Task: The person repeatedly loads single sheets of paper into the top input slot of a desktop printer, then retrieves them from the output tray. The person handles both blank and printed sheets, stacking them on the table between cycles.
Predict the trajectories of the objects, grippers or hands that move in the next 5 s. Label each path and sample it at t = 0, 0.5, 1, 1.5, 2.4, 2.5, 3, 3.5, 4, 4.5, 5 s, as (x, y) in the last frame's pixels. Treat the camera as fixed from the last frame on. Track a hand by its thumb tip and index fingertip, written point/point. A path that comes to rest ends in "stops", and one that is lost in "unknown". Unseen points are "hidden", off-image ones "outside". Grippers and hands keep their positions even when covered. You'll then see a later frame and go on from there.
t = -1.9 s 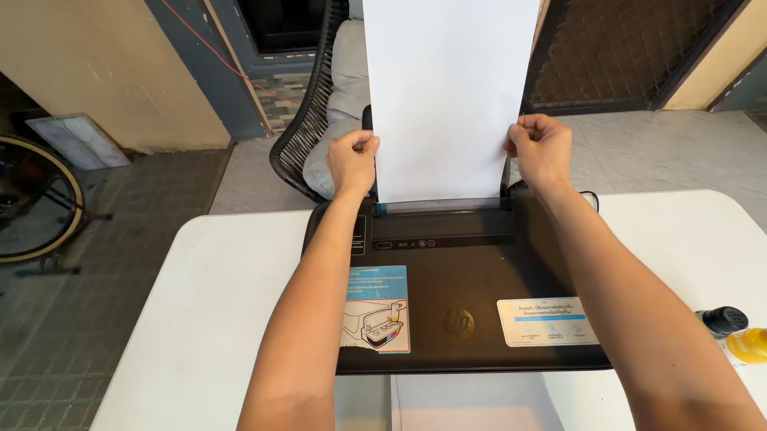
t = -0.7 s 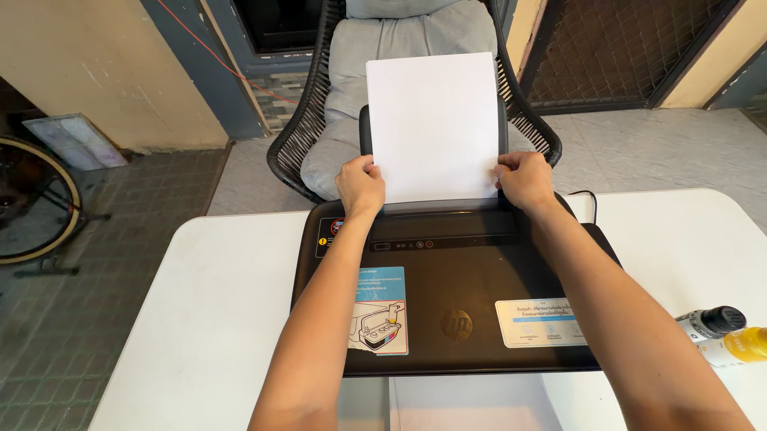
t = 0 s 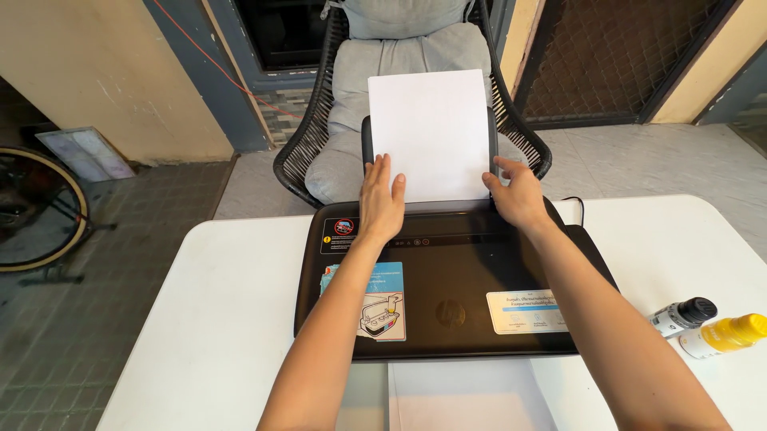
left hand: (401, 175)/(384, 154) (413, 195)/(397, 166) (421, 222)/(405, 188) (425, 253)/(409, 216) (432, 324)/(419, 279) (434, 332)/(421, 286) (438, 373)/(426, 325) (442, 420)/(427, 367) outside/(432, 393) outside/(409, 406) outside/(392, 412)
right hand: (485, 175)/(499, 159) (485, 185)/(491, 162) (486, 213)/(491, 185) (491, 245)/(491, 215) (501, 306)/(499, 271) (502, 312)/(500, 275) (508, 355)/(503, 313) (515, 402)/(511, 355) (520, 420)/(520, 377) outside/(528, 392) (542, 423)/(558, 406)

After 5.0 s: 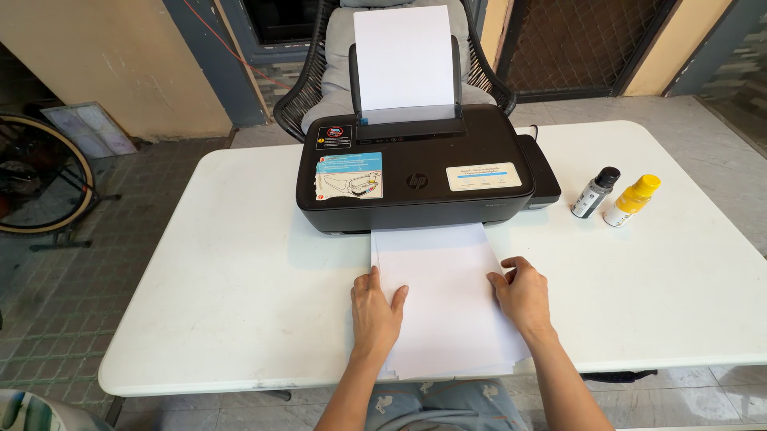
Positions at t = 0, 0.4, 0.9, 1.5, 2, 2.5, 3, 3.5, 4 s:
blank white paper sheet: (441, 299) (448, 302) (450, 298) (457, 307) (456, 291) (438, 206) (430, 151) (430, 86) (425, 31)
left hand: (405, 291)/(373, 271) (403, 289)/(375, 273) (400, 289)/(377, 274) (395, 285)/(380, 275) (385, 272)/(382, 267) (365, 224)/(361, 204) (373, 173)/(366, 165) (373, 122)/(368, 114) (365, 72)/(363, 71)
right hand: (490, 276)/(505, 266) (498, 271)/(506, 287) (504, 267)/(511, 266) (513, 266)/(511, 277) (521, 250)/(516, 254) (522, 217)/(522, 212) (498, 156)/(498, 155) (490, 102)/(488, 106) (480, 64)/(480, 68)

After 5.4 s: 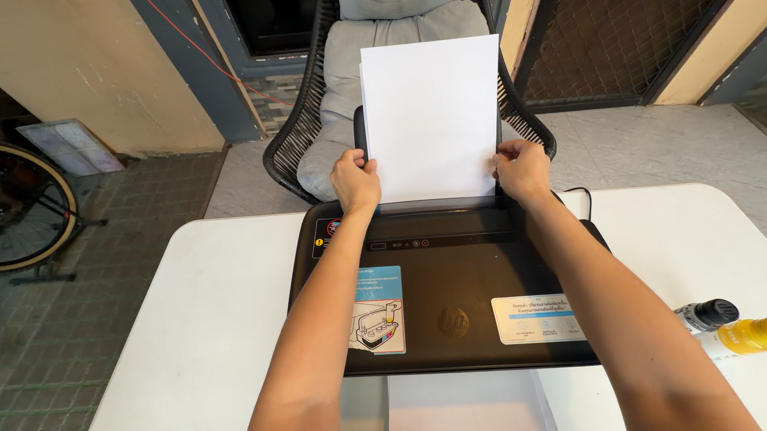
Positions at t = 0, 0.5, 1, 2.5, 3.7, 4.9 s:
left hand: (370, 163)/(360, 156) (373, 168)/(371, 162) (392, 170)/(371, 149) (419, 259)/(403, 224) (429, 353)/(415, 305) outside/(421, 402)
right hand: (498, 158)/(500, 153) (495, 167)/(494, 158) (488, 172)/(499, 152) (508, 249)/(514, 217) (527, 331)/(524, 290) (531, 428)/(529, 393)

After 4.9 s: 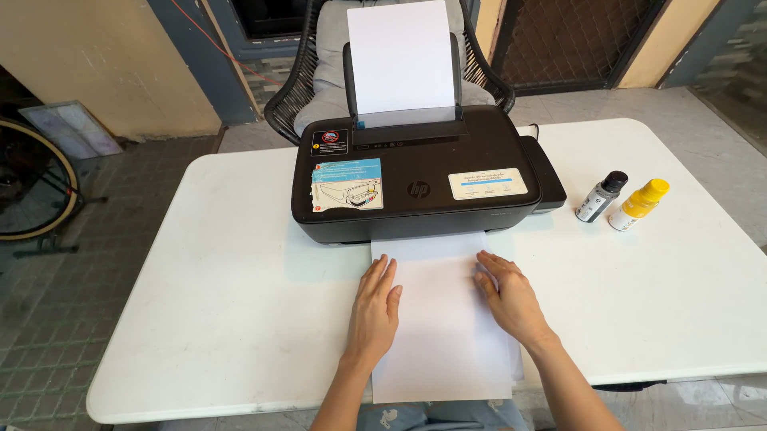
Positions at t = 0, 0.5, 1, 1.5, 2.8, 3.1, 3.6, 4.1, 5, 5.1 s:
blank white paper sheet: (440, 316) (440, 316) (447, 316) (456, 303) (435, 137) (431, 81) (418, 40) (409, 53) (404, 76) (404, 75)
left hand: (399, 286)/(394, 261) (399, 296)/(369, 277) (397, 297)/(370, 278) (395, 291)/(374, 282) (373, 150)/(366, 140) (364, 94)/(360, 88) (358, 33)/(355, 34) (353, 56)/(351, 59) (357, 96)/(356, 98) (357, 94)/(354, 89)
right hand: (479, 276)/(479, 257) (475, 288)/(496, 263) (489, 277)/(500, 284) (506, 275)/(511, 284) (496, 133)/(489, 136) (487, 87)/(485, 92) (475, 31)/(470, 44) (458, 59)/(454, 72) (457, 99)/(458, 94) (458, 100)/(459, 95)

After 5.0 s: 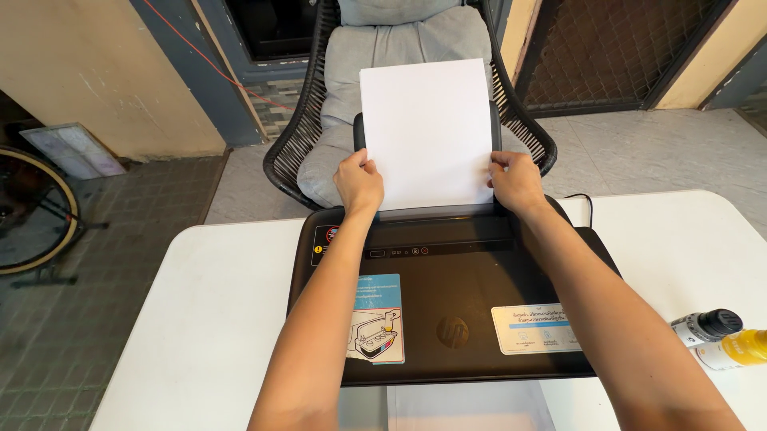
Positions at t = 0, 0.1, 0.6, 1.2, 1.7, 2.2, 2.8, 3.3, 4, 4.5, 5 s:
left hand: (370, 165)/(369, 166) (371, 165)/(367, 157) (400, 175)/(377, 152) (407, 196)/(391, 164) (411, 214)/(396, 179) (417, 238)/(400, 198) (424, 284)/(406, 238) (426, 340)/(410, 290) (429, 421)/(416, 366) outside/(403, 412) outside/(387, 410)
right hand: (493, 167)/(493, 158) (494, 169)/(495, 159) (485, 172)/(494, 151) (491, 187)/(497, 160) (500, 206)/(503, 172) (507, 226)/(509, 190) (519, 269)/(520, 228) (524, 318)/(523, 272) (536, 400)/(529, 350) outside/(530, 402) (544, 428)/(563, 402)

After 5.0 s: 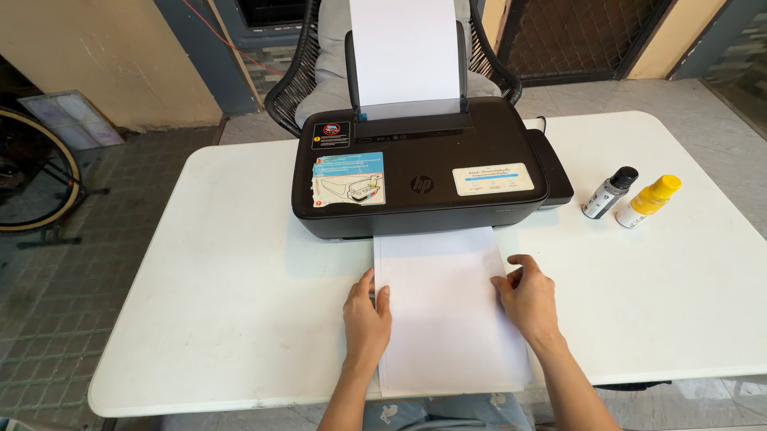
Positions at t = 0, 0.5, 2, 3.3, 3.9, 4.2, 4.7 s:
blank white paper sheet: (445, 309) (456, 315) (443, 209) (434, 59) (429, 31) (423, 60) (420, 72)
left hand: (386, 289)/(371, 271) (382, 292)/(375, 278) (376, 222)/(377, 216) (365, 56)/(363, 62) (362, 37)/(359, 39) (361, 53)/(358, 55) (360, 67)/(357, 71)
right hand: (495, 278)/(511, 260) (511, 282)/(519, 282) (511, 209)/(512, 203) (492, 48)/(492, 50) (481, 32)/(480, 34) (473, 47)/(473, 50) (467, 62)/(466, 64)

